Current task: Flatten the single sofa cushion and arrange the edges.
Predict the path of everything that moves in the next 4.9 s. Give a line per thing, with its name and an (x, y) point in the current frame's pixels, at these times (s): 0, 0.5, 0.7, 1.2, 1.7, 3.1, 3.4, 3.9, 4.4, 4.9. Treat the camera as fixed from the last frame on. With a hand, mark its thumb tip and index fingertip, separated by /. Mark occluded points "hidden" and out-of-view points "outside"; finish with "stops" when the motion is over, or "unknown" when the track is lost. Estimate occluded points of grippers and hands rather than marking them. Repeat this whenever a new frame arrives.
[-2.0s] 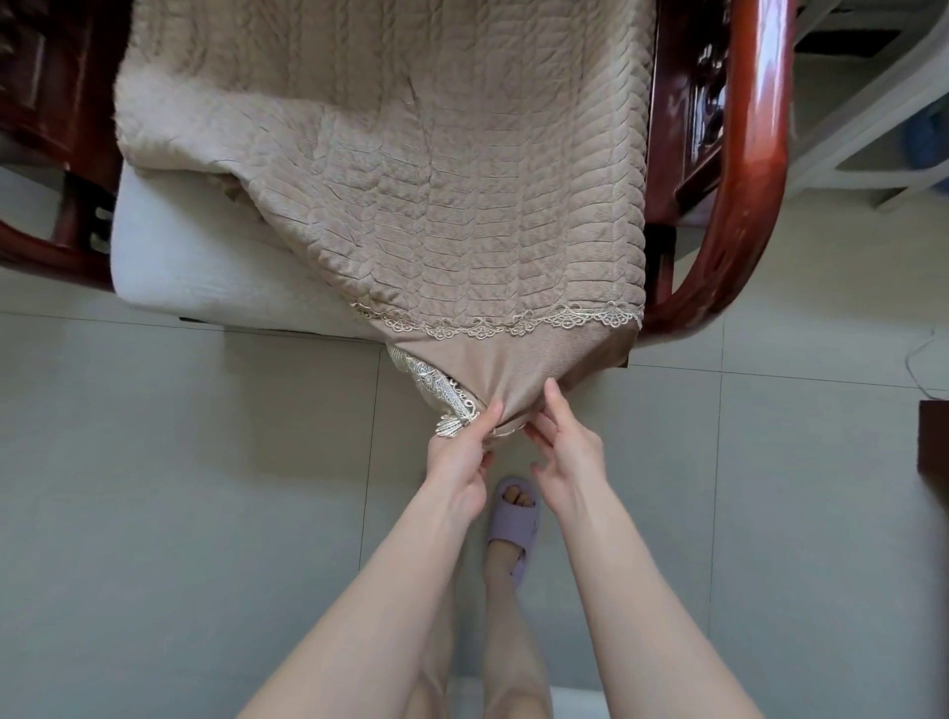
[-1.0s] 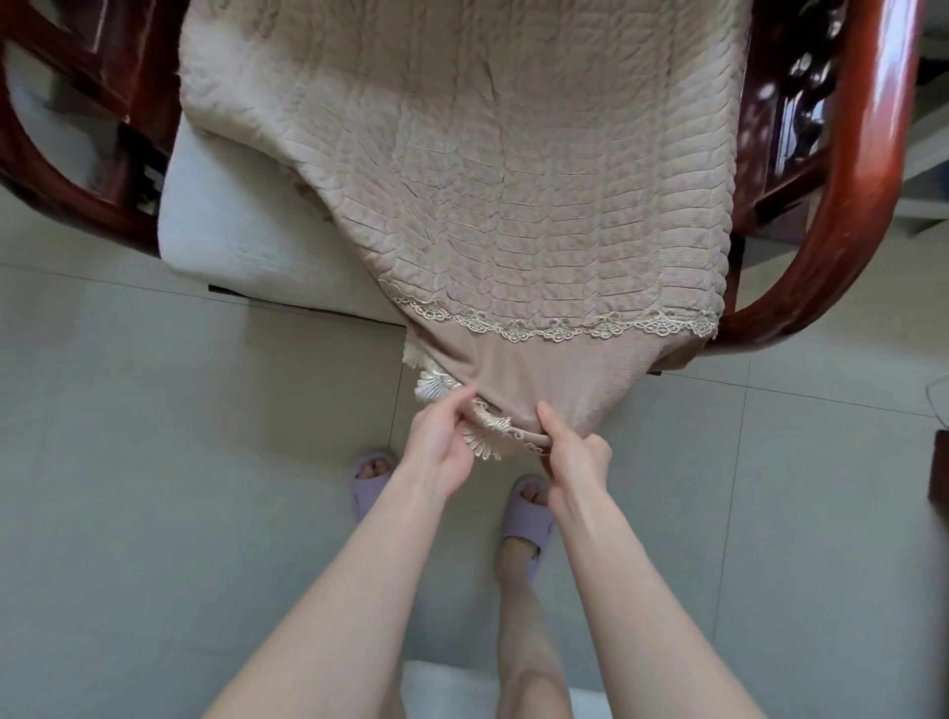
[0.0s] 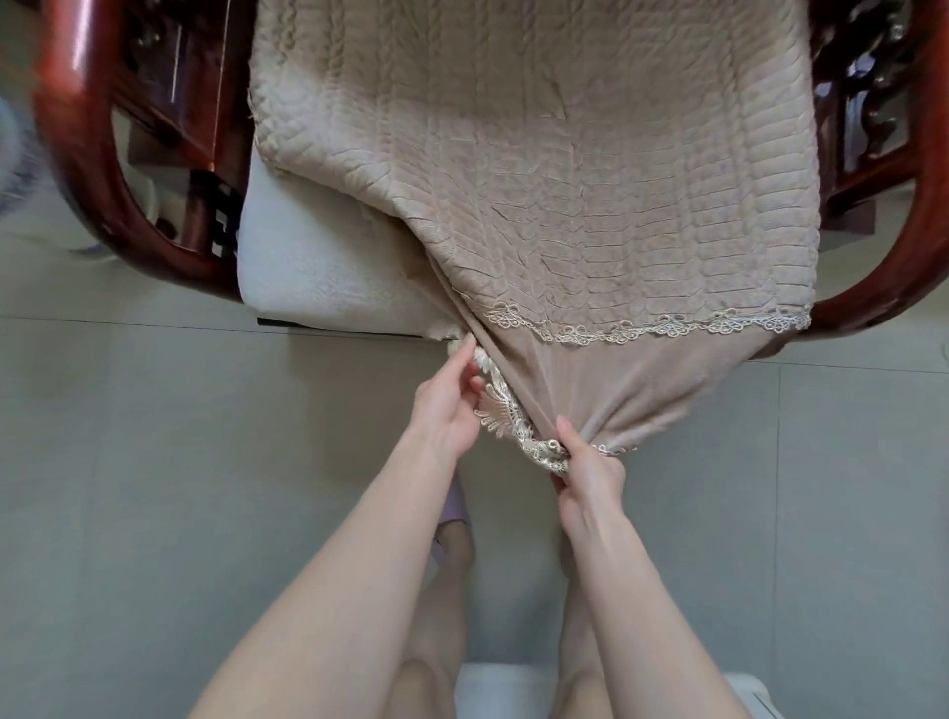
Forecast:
beige quilted seat cover with lace trim: (564, 163) (563, 160) (559, 164) (557, 168) (552, 161) (509, 159) (510, 152) (521, 172) (532, 177) (513, 187)
left hand: (487, 336)/(489, 345) (501, 335)/(507, 358) (471, 342)/(472, 348) (450, 376)/(455, 375) (380, 385)/(370, 378) (230, 393)/(222, 394) (196, 418)/(195, 421) (275, 396)/(270, 408) (288, 418)/(279, 429) (421, 382)/(416, 401)
right hand: (546, 418)/(555, 430) (546, 412)/(551, 422) (548, 411)/(555, 427) (468, 392)/(463, 415) (420, 377)/(425, 396) (342, 397)/(366, 413) (322, 409)/(351, 426) (368, 399)/(381, 414) (479, 363)/(473, 389) (526, 334)/(521, 341)

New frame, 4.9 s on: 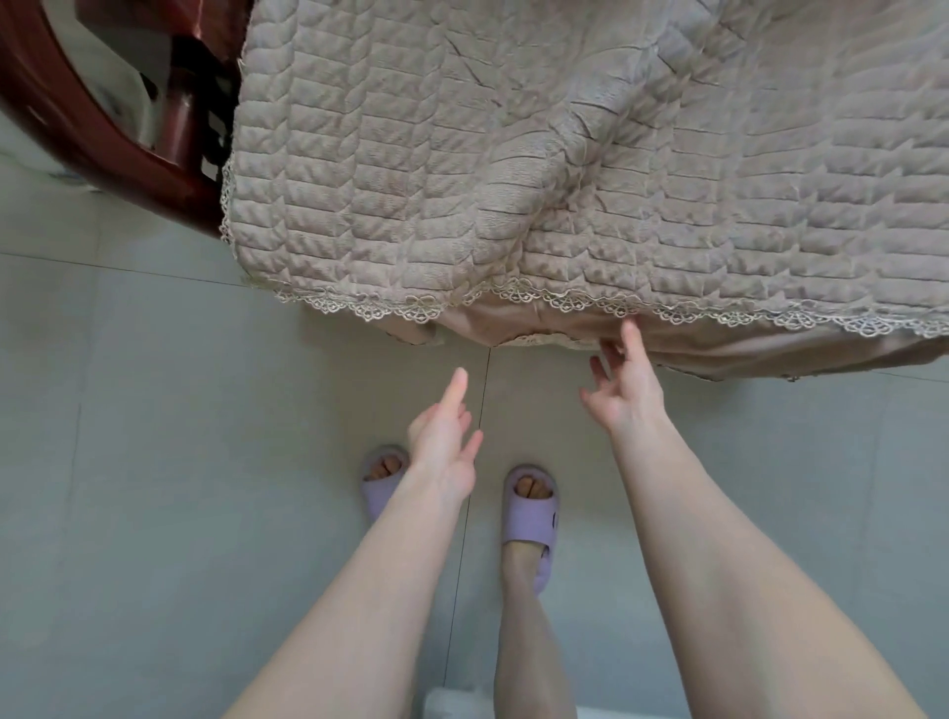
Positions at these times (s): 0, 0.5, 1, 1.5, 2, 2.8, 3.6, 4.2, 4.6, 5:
beige quilted seat cover with lace trim: (593, 126) (621, 122) (633, 53) (629, 56) (629, 56) (618, 55) (603, 54) (602, 60) (603, 54) (602, 41)
left hand: (473, 372)/(461, 394) (555, 309)/(557, 324) (580, 276)/(543, 284) outside/(406, 27) outside outside outside outside outside outside
right hand: (616, 317)/(604, 326) (610, 350)/(620, 367) (664, 282)/(660, 289) outside outside outside outside outside outside outside

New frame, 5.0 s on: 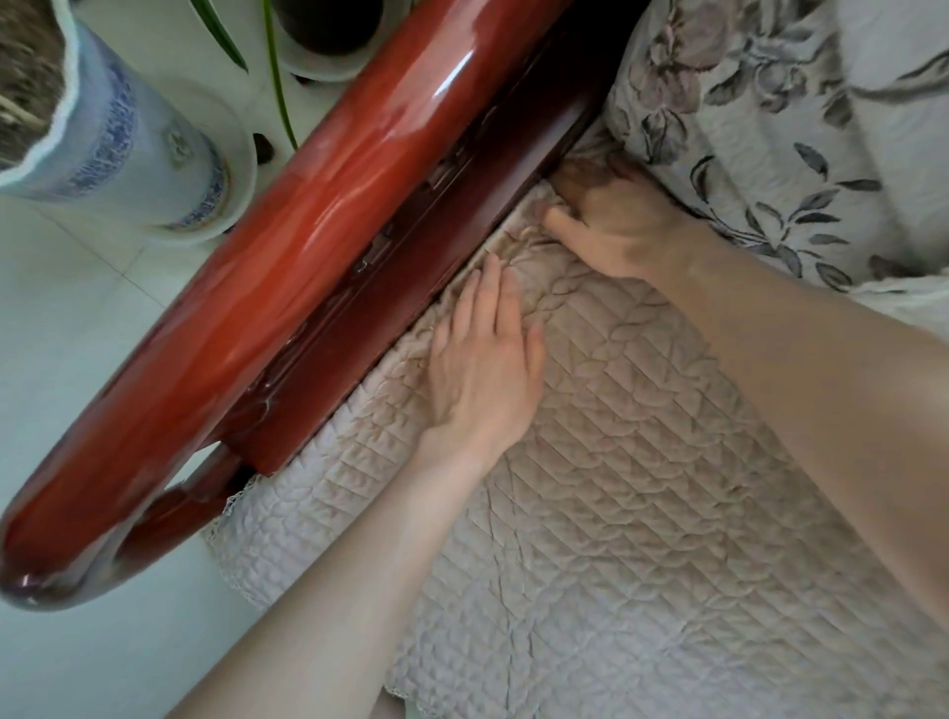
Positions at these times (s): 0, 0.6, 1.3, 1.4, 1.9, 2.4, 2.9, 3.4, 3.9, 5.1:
beige quilted seat cover with lace trim: (638, 489) (642, 487) (638, 487) (636, 493) (651, 490) (639, 482) (651, 494) (649, 508) (648, 512) (645, 516)
left hand: (531, 313)/(494, 260) (545, 316)/(487, 253) (532, 399)/(433, 306) (519, 423)/(417, 332) (499, 457)/(399, 362) (477, 467)/(376, 372) (434, 531)/(341, 432) (430, 507)/(344, 406) (414, 535)/(313, 434) (411, 544)/(314, 445)
right hand: (541, 201)/(548, 170) (527, 238)/(535, 190) (487, 276)/(500, 219) (476, 279)/(496, 226) (443, 341)/(460, 268) (416, 349)/(452, 285) (359, 415)/(396, 348) (360, 417)/(386, 354) (331, 451)/(374, 382) (422, 390)/(445, 317)

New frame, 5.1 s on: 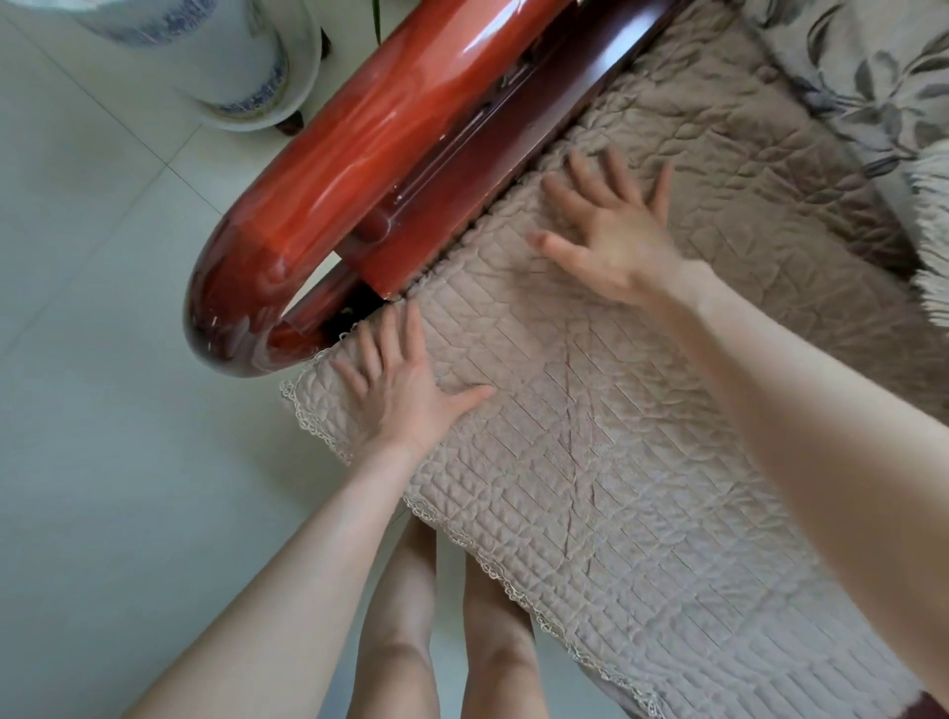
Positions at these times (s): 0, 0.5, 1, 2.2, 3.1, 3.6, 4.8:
beige quilted seat cover with lace trim: (690, 408) (701, 389) (708, 366) (711, 342) (736, 368) (736, 375) (727, 397)
left hand: (500, 386)/(409, 292) (596, 318)/(524, 213) (662, 245)/(612, 122) (695, 205)/(630, 82) (642, 222)/(641, 125) (763, 123)/(765, 57) (794, 138)/(789, 64)
right hand: (531, 229)/(548, 172) (559, 168)/(561, 143) (642, 88)/(670, 43) (656, 52)/(668, 27) (686, 144)/(751, 82) (692, 195)/(780, 141) (679, 277)/(762, 233)

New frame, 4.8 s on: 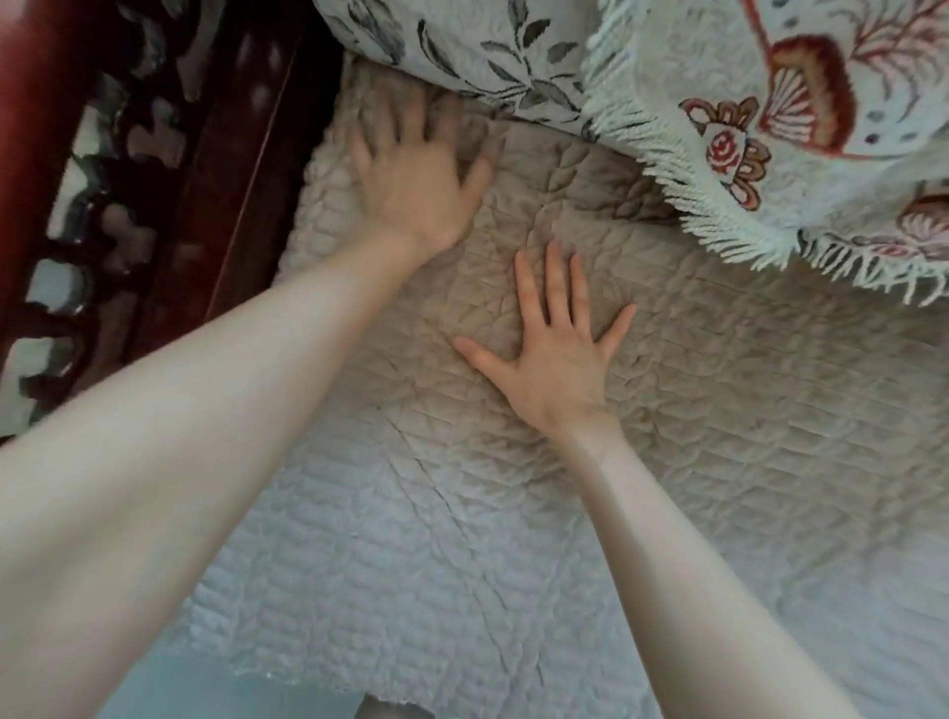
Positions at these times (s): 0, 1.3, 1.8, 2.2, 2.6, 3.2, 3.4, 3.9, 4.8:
beige quilted seat cover with lace trim: (578, 430) (611, 439) (617, 450) (608, 449) (605, 459) (663, 477) (686, 494) (720, 494) (755, 501)
left hand: (491, 147)/(450, 80) (586, 206)/(584, 145) (605, 225)/(589, 159) (630, 500)/(627, 433) (637, 549)/(641, 481) (737, 631)/(733, 525) (756, 636)/(743, 519) (913, 635)/(931, 596) (908, 629)/(920, 592)
right hand: (458, 334)/(525, 246) (612, 257)/(654, 208) (638, 315)/(688, 253) (708, 487)/(771, 433) (747, 590)/(813, 535) (785, 671)/(885, 630) (813, 687)/outside (824, 651)/(899, 640) (852, 644)/(873, 645)

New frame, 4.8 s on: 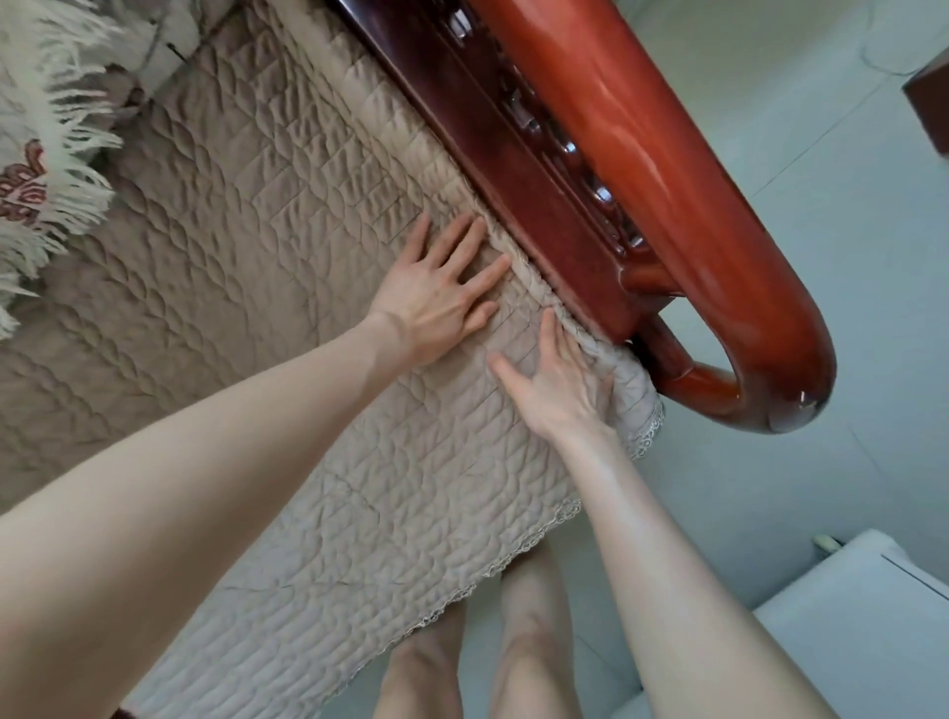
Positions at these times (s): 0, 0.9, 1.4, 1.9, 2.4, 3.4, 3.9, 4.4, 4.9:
beige quilted seat cover with lace trim: (282, 385) (292, 379) (297, 386) (285, 380) (273, 398) (258, 396) (253, 383) (247, 391) (244, 377)
left hand: (496, 297)/(510, 243) (502, 295)/(523, 251) (517, 273)/(519, 248) (483, 265)/(495, 220) (468, 245)/(479, 215) (401, 202)/(412, 140) (388, 165)/(397, 112) (378, 131)/(388, 106) (359, 106)/(362, 69)
right hand: (493, 345)/(553, 299) (490, 343)/(549, 297) (487, 346)/(553, 289) (497, 334)/(561, 302) (464, 350)/(535, 270) (399, 294)/(462, 191) (367, 281)/(450, 172) (345, 257)/(408, 131) (330, 254)/(407, 121)

